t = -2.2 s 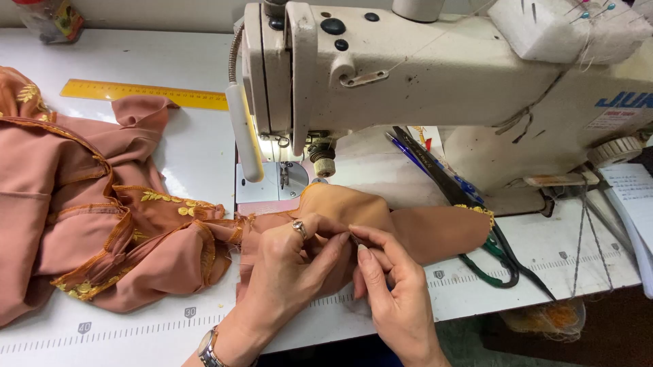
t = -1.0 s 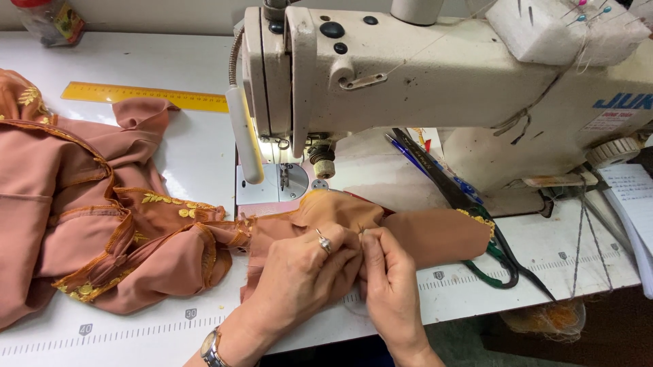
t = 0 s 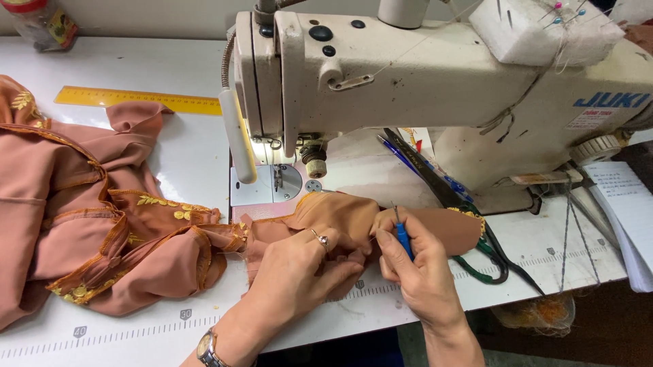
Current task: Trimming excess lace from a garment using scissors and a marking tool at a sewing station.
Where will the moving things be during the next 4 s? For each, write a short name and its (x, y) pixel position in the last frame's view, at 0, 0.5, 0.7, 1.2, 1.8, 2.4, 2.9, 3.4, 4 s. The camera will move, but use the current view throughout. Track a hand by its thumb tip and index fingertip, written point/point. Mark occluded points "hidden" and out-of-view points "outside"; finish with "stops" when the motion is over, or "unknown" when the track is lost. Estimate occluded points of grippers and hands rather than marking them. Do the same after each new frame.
pink garment with gold lace: (163, 232) (183, 236) (227, 239) (253, 237) (233, 237) (224, 234) (220, 234) (182, 231) (101, 228)
blue seam ripper: (403, 238) (525, 251) (615, 285) (639, 319) (631, 291) outside (622, 269) (414, 265) (340, 282)
left hand: (356, 265)/(353, 252) (334, 278)/(329, 265) (321, 282)/(321, 256) (316, 282)/(317, 259) (319, 284)/(322, 263) (322, 288)/(320, 264) (322, 288)/(321, 265) (257, 262)/(262, 242) (217, 266)/(221, 250)
right hand: (379, 232)/(381, 241) (507, 246)/(503, 256) (592, 273)/(588, 283) (615, 308)/(615, 314) (592, 274)/(593, 283) (635, 275)/(627, 281) (596, 254)/(575, 277) (381, 256)/(378, 256) (308, 270)/(309, 279)

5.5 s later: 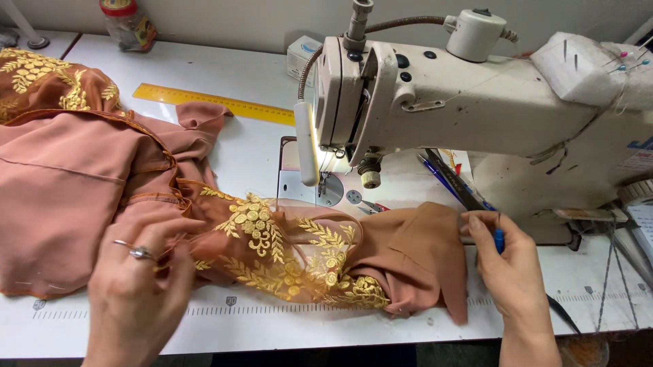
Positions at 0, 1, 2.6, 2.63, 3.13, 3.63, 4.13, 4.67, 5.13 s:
pink garment with gold lace: (189, 209) (186, 195) (174, 205) (174, 205) (165, 200) (166, 197) (144, 207) (155, 202) (153, 199)
blue seam ripper: (499, 238) (496, 222) hidden hidden (432, 216) stops
left hand: (182, 238)/(197, 224) (201, 239)/(223, 239) outside/(193, 355) (144, 362)/(157, 340) unknown
right hand: (474, 219)/(464, 218) (475, 215)/(470, 207) (402, 233)/(399, 235) (400, 239)/(400, 238) (429, 248)/(429, 241) (440, 220)/(437, 209) (339, 248)/(340, 218) (321, 270)/(323, 263) (362, 246)/(347, 217)

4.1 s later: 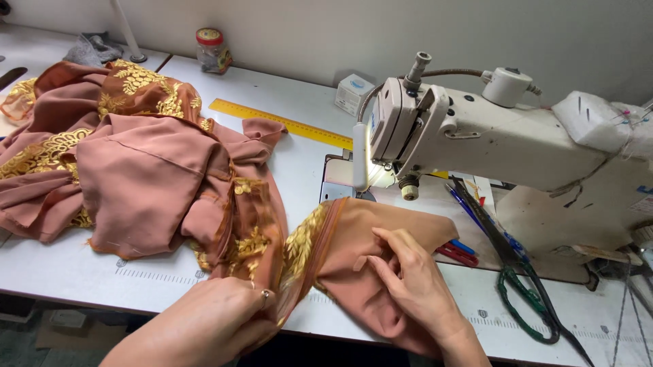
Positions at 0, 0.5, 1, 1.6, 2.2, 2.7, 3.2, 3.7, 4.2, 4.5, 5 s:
pink garment with gold lace: (214, 199) (220, 197) (224, 193) (234, 189) (237, 184) (243, 179) (219, 188) (225, 184) (253, 179) (237, 166) (194, 181)
left hand: (279, 320)/(261, 320) (334, 214)/(317, 218) (335, 276)/(335, 270) (354, 259)/(344, 250) (342, 229)/(325, 232) (270, 227)/(252, 228) (243, 213)/(263, 199) (299, 219)/(312, 199) (321, 91)/(315, 90) (237, 129)/(233, 112) (179, 212)/(161, 197)
right hand: (369, 259)/(371, 232) (352, 275)/(354, 270) (389, 260)/(378, 232) (412, 268)/(423, 270) (370, 289)/(365, 289) (400, 211)/(357, 269) (399, 237)/(397, 229) (432, 249)/(424, 253) (536, 245)/(519, 227) (369, 353)/(347, 337) (340, 280)/(341, 237)

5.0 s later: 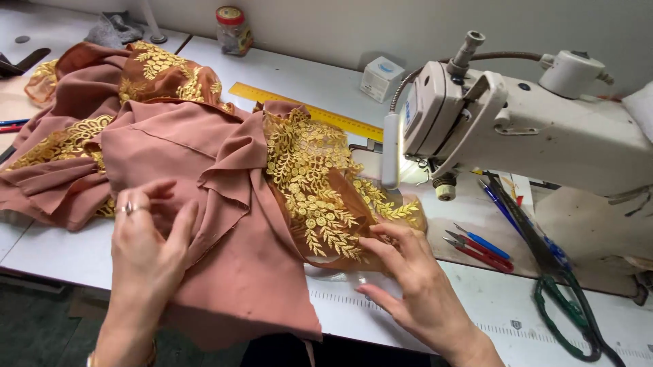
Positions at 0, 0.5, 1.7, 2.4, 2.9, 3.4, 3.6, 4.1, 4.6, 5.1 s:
pink garment with gold lace: (209, 173) (209, 176) (215, 163) (225, 159) (240, 181) (233, 185) (220, 186) (227, 193) (255, 185) (253, 183)
left hand: (194, 206)/(176, 189) (230, 254)/(241, 221) (296, 199)/(304, 193) (292, 205)/(296, 208) (293, 224)/(289, 206) (306, 220)/(304, 199) (309, 237)/(314, 224) (335, 271)/(334, 279) (316, 259)/(321, 274) (337, 274)/(328, 279)
right hand: (360, 284)/(364, 239) (372, 233)/(372, 240) (334, 257)/(340, 202) (394, 230)/(371, 223) (399, 235)/(400, 243) (377, 301)/(377, 281) (370, 295)/(371, 290) (400, 278)/(393, 278) (470, 290)/(464, 290) (452, 277)/(449, 275)

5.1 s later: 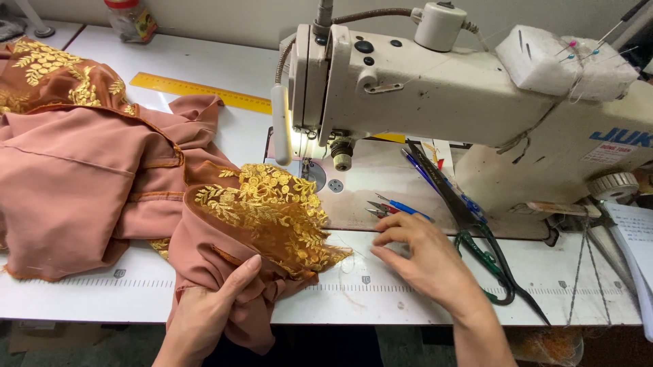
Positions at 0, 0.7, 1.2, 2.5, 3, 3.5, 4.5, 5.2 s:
pink garment with gold lace: (153, 178) (152, 182) (151, 180) (87, 207) (96, 197) (97, 196) (93, 210) (76, 201)
left hand: (256, 261)/(254, 268) (275, 262)/(272, 263) (274, 262)/(275, 273) (228, 241)/(234, 230) (217, 279)/(207, 240) (182, 274)/(158, 250) (129, 276)/(114, 286) (240, 250)/(239, 251)
right hand: (373, 247)/(373, 245) (369, 224)/(368, 213) (399, 216)/(396, 206) (262, 308)/(240, 267) (255, 265)/(249, 236) (258, 257)/(247, 234) (294, 247)/(285, 240) (408, 219)/(402, 208)

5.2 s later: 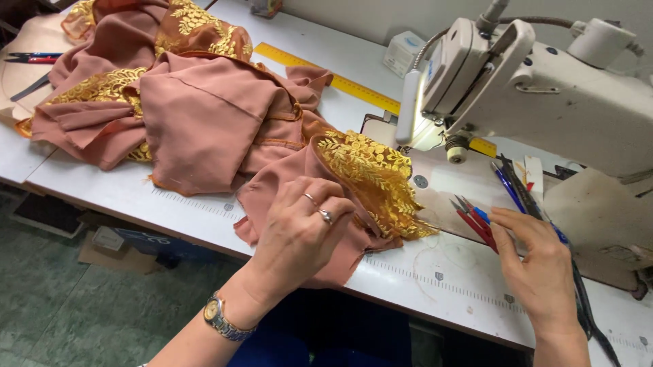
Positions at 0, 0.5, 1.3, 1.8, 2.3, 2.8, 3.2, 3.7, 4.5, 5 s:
pink garment with gold lace: (240, 133) (241, 135) (245, 137) (259, 133) (260, 133) (259, 133) (270, 131) (326, 166) (327, 164) (292, 141)
red thread snips: (476, 224) (479, 221) (495, 207) (437, 219) (441, 227) (474, 215) (461, 208) outside outside (473, 218)
left hand: (352, 210)/(351, 211) (437, 214)/(428, 220) (420, 198)/(417, 201) (415, 183)/(409, 194) (417, 182)/(412, 191) (417, 186)/(414, 194) (422, 194)/(399, 207) (417, 205)/(424, 201) (414, 207)/(420, 203) (414, 184)/(425, 179)
right hand: (494, 229)/(488, 217) (482, 231)/(479, 211) (492, 214)/(490, 202) (432, 214)/(417, 205) (420, 213)/(414, 210) (445, 211)/(442, 209) (430, 204)/(428, 206) (625, 356)/(629, 356) outside (475, 234)/(486, 209)

